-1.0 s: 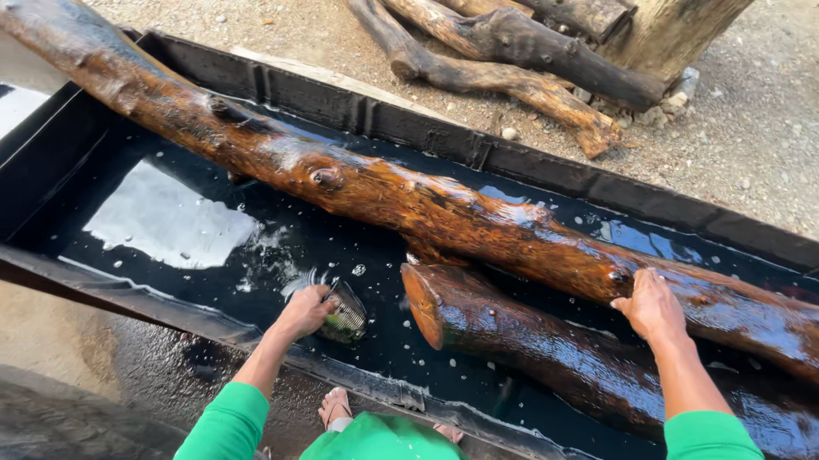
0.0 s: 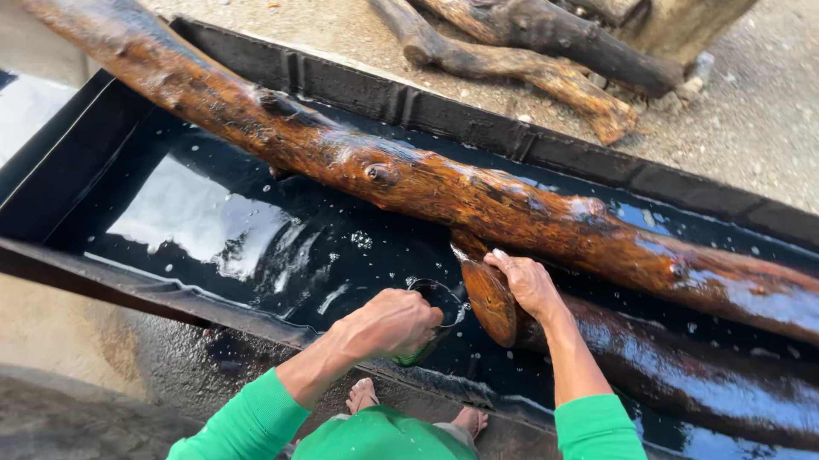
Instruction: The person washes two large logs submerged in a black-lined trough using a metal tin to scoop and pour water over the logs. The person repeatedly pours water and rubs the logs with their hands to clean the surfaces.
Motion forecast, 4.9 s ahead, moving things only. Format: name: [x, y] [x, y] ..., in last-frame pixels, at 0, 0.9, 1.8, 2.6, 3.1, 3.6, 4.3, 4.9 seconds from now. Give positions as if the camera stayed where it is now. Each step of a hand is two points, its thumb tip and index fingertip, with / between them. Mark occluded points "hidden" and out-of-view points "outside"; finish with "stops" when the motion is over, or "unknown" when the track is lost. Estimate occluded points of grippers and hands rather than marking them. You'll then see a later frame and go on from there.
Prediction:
ribbed metal tin can: [426, 322] [433, 312] [405, 307] [383, 299] [350, 265] [359, 219] [169, 114] [102, 70]
left hand: [425, 335]/[417, 327] [456, 292]/[447, 291] [427, 295]/[418, 290] [381, 279]/[373, 282] [364, 259]/[351, 257] [382, 189]/[371, 190] [191, 79]/[188, 80] [122, 29]/[116, 34]
right hand: [497, 252]/[488, 260] [495, 265]/[490, 268] [497, 263]/[490, 262] [500, 263]/[495, 263] [473, 236]/[484, 197] [399, 201]/[396, 148] [366, 201]/[385, 151] [366, 204]/[387, 153]

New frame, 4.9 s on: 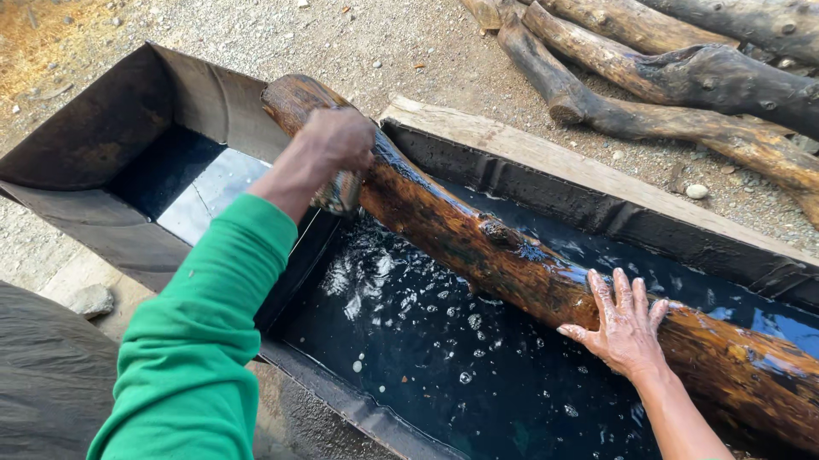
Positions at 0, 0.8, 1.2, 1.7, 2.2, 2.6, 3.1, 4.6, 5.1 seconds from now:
ribbed metal tin can: [338, 189] [463, 383] [409, 339] [331, 218] [343, 230] [495, 315] [646, 382] hidden hidden
left hand: [361, 154]/[353, 155] [463, 351]/[451, 354] [417, 322]/[407, 320] [348, 192]/[341, 193] [369, 205]/[363, 199] [533, 302]/[530, 296] [716, 388]/[689, 363] unknown
right hand: [562, 329]/[592, 272] [564, 329]/[595, 269] [563, 328]/[594, 269] [560, 326]/[590, 269] [555, 328]/[590, 269] [565, 336]/[596, 272] [670, 359]/[672, 339] outside outside

